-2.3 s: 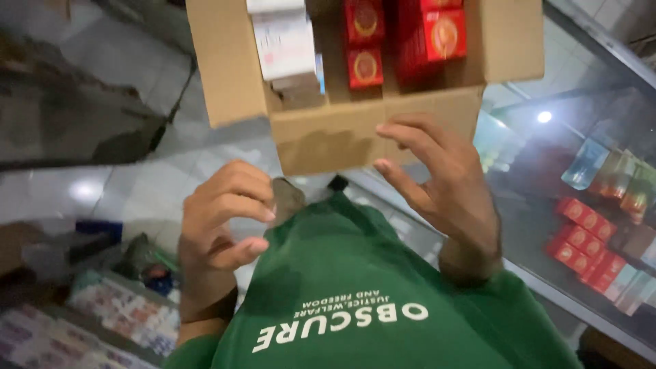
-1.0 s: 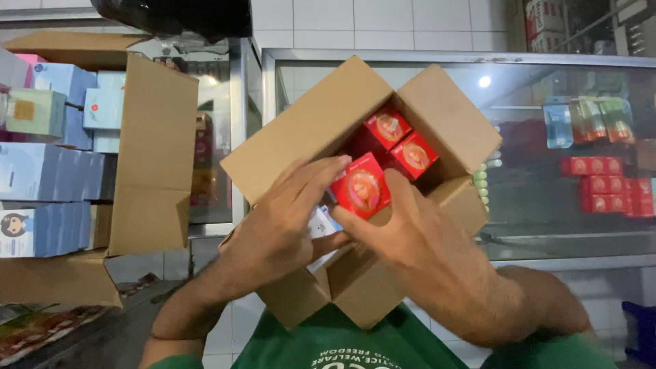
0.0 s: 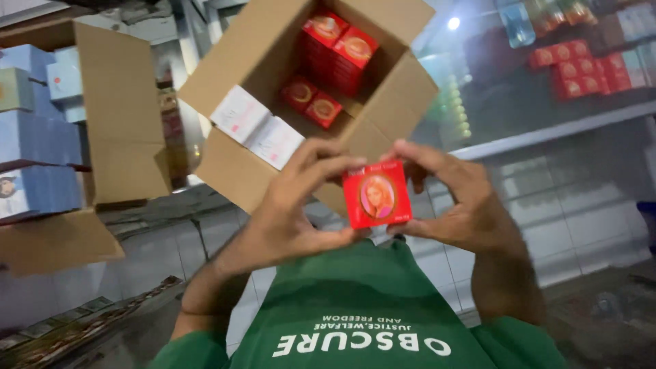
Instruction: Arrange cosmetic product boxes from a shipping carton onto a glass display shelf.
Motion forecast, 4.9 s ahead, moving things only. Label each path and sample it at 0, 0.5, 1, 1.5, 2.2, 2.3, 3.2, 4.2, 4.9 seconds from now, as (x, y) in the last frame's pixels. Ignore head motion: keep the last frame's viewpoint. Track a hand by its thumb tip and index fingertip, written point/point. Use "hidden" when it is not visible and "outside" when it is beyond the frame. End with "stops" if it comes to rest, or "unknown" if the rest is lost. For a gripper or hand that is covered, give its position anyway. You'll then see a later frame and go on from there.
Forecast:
red cream box with portrait: (376, 195) (557, 257) (556, 209) (524, 127) (524, 58) (526, 57) (546, 47) (528, 59) (564, 46)
left hand: (357, 232)/(362, 160) (508, 278)/(519, 222) (526, 213)/(518, 190) (508, 132)/(496, 138) (502, 72)/(487, 75) (501, 77)/(492, 71) (512, 68)/(495, 55) (499, 77)/(489, 65) (521, 84)/(509, 78)
right hand: (390, 232)/(401, 144) (524, 276)/(547, 232) (538, 225)/(556, 198) (549, 136)/(567, 121) (541, 60)/(529, 38) (535, 58)/(525, 41) (523, 67)/(507, 54) (539, 56)/(540, 52) (542, 79)/(545, 70)

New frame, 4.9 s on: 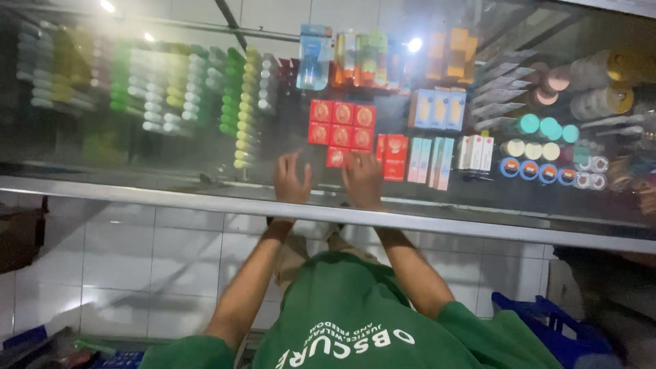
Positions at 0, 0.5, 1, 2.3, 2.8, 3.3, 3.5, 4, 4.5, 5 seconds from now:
red cream box with portrait: hidden hidden hidden hidden outside outside outside outside outside (300, 307)
left hand: (308, 164)/(302, 153) (263, 256)/(269, 259) outside/(86, 359) outside outside outside outside outside outside (294, 318)/(300, 292)
right hand: (343, 166)/(346, 158) (268, 271)/(265, 261) (146, 331)/(136, 325) (34, 185)/(34, 180) (26, 216)/(3, 184) outside outside outside outside (303, 318)/(309, 292)

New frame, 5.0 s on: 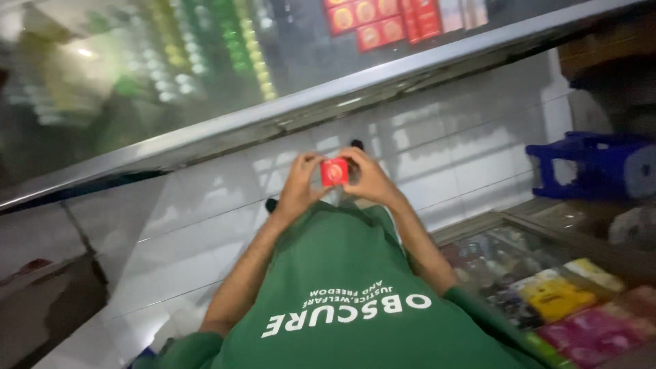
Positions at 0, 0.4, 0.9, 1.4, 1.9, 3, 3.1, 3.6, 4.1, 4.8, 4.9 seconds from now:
red cream box with portrait: (334, 172) (332, 86) (329, 62) (329, 54) (327, 46) (323, 51) (324, 49) (357, 61) stops
left hand: (334, 190)/(327, 159) (336, 100)/(317, 83) (329, 87)/(308, 55) (330, 78)/(303, 50) (326, 69)/(321, 49) (324, 58)/(326, 44) (326, 57)/(327, 41) (323, 117)/(321, 109) (246, 214)/(244, 210) (95, 353)/(85, 351) (53, 364)/(40, 362)
right hand: (343, 188)/(336, 159) (371, 93)/(369, 70) (349, 46)/(330, 31) (342, 43)/(327, 35) (343, 37)/(324, 33) (348, 43)/(343, 30) (348, 45)/(344, 33) (337, 107)/(335, 108) (278, 203)/(258, 194) (160, 179)/(110, 158) (103, 180)/(41, 157)

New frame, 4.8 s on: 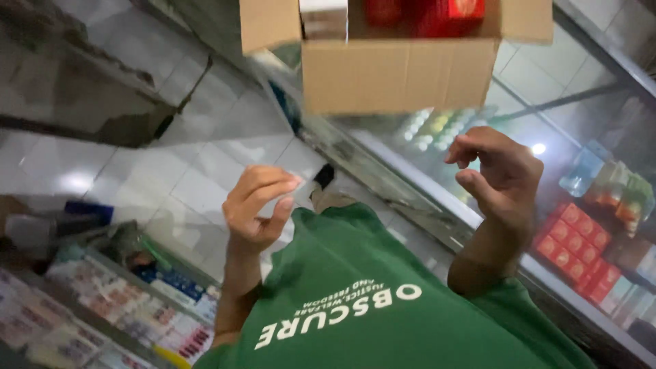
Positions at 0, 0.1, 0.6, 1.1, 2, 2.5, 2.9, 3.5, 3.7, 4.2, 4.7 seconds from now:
red cream box with portrait: (383, 10) (383, 10) (383, 10) (365, 23) outside (375, 105) (363, 244) (427, 283) (446, 274) (490, 239) (552, 207)
left hand: (296, 196)/(295, 189) (283, 176)/(281, 167) outside outside outside (315, 118)/(355, 19) (335, 264)/(378, 222) (435, 293)/(450, 273) (462, 287)/(477, 272) (496, 248)/(504, 229) (576, 208)/(589, 197)
right hand: (456, 175)/(461, 140) (437, 140)/(445, 103) (356, 10)/outside (346, 23)/(353, 22) outside (347, 127)/(412, 37) (351, 267)/(391, 233) (438, 308)/(477, 293) (459, 295)/(495, 283) (520, 265)/(547, 252) (589, 220)/(620, 203)

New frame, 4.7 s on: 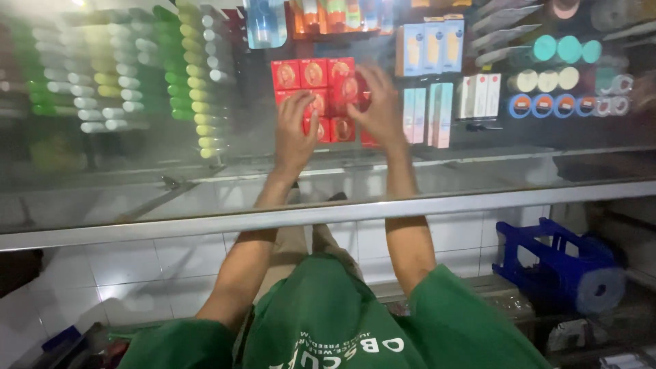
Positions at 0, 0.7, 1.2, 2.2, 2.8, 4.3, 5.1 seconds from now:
red cream box with portrait: (350, 89) (344, 65) (343, 61) (307, 132) stops
left hand: (317, 116)/(315, 96) (323, 100)/(322, 76) (325, 97)/(330, 73) (312, 211)/(310, 209) (259, 290)/(261, 278) outside outside
right hand: (351, 106)/(355, 67) (347, 86)/(347, 47) (347, 84)/(347, 44) (319, 231)/(313, 217) (259, 307)/(256, 299) outside outside

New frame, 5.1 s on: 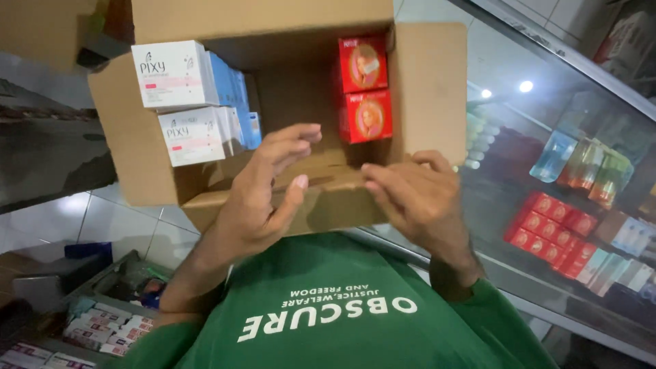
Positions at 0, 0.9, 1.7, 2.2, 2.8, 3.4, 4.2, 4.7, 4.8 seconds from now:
red cream box with portrait: (368, 116) (358, 137) (359, 118) (333, 211) (359, 352) (440, 347) (558, 202) (580, 185) (583, 186)
left hand: (304, 176)/(309, 142) (347, 171)/(356, 113) (352, 150)/(349, 107) (322, 258)/(291, 163) (333, 359)/(357, 316) (417, 333)/(435, 306) (549, 206)/(546, 184) (564, 190)/(569, 175) (569, 189)/(574, 176)
right hand: (371, 184)/(367, 172) (377, 165)/(368, 126) (374, 135)/(367, 127) (346, 241)/(371, 210) (357, 347)/(385, 329) (428, 357)/(461, 344) (595, 242)/(611, 236) (567, 207)/(580, 197) (561, 206)/(578, 195)

